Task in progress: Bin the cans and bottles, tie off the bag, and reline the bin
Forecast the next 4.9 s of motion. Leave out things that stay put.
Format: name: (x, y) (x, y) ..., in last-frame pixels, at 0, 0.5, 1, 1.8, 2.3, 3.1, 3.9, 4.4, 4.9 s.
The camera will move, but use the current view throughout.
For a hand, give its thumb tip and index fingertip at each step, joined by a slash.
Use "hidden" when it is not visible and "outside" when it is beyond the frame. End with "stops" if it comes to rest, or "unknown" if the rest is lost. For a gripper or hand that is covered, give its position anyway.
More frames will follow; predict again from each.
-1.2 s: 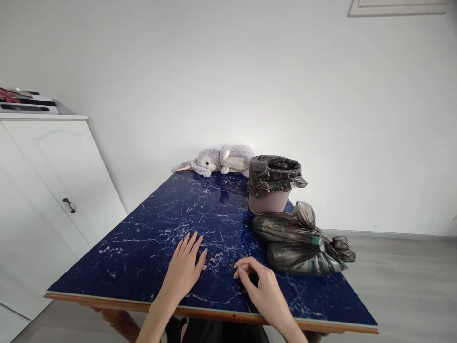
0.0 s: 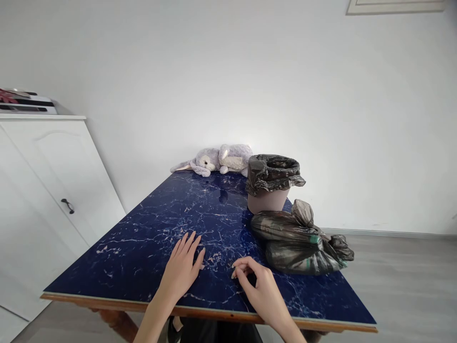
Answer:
filled black plastic trash bag: (298, 243) (298, 243) (298, 243) (298, 243) (298, 243) (296, 242) (235, 236) stops
right hand: (237, 266)/(233, 270) (237, 266)/(232, 270) (238, 265)/(232, 269) (237, 266)/(233, 271) (237, 265)/(233, 270) (333, 243)/(337, 233) (264, 256)/(264, 241) (272, 253)/(267, 257) (274, 252)/(269, 254)

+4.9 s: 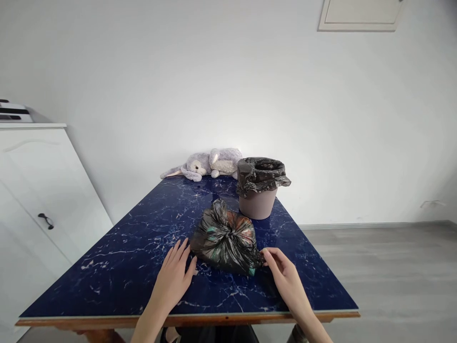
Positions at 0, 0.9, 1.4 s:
left hand: (196, 259)/(194, 243) (215, 236)/(220, 225) (189, 239)/(190, 232)
right hand: (265, 252)/(261, 254) (243, 238)/(246, 239) (274, 242)/(274, 236)

